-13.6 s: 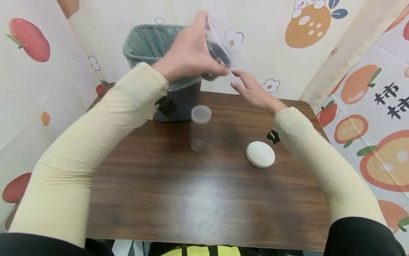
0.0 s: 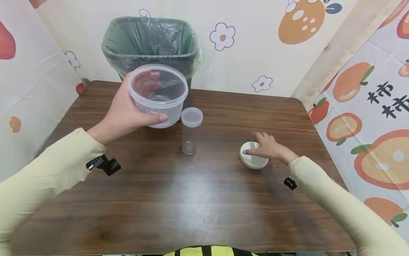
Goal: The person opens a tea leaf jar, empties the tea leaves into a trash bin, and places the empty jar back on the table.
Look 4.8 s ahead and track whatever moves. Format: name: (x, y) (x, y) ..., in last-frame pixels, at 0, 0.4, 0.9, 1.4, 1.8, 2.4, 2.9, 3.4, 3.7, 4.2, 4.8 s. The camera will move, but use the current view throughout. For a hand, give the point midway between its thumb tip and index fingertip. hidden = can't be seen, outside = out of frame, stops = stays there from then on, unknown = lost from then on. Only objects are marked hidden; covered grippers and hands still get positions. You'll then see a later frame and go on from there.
wide clear plastic tea jar: hidden (146, 118) (154, 140) (182, 161) (193, 166) (196, 164) (199, 163) (202, 159) stops
white screw lid: hidden (250, 153) (247, 151) (232, 151) (215, 161) (211, 164) (214, 160) stops

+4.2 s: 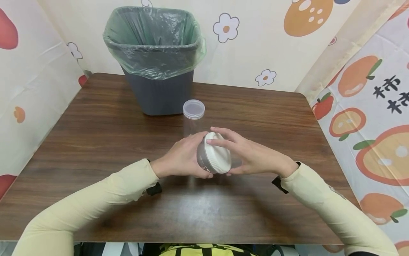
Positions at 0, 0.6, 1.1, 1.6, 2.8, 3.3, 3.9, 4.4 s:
wide clear plastic tea jar: (203, 154) (204, 154) (205, 156) (213, 155) (229, 142) stops
white screw lid: (217, 152) (217, 152) (218, 153) (224, 153) (233, 136) (231, 135) stops
left hand: (212, 155) (212, 155) (213, 157) (220, 155) (231, 140) (230, 139) (228, 140) (227, 141)
right hand: (219, 160) (216, 158) (216, 159) (223, 159) (234, 143) (232, 142) stops

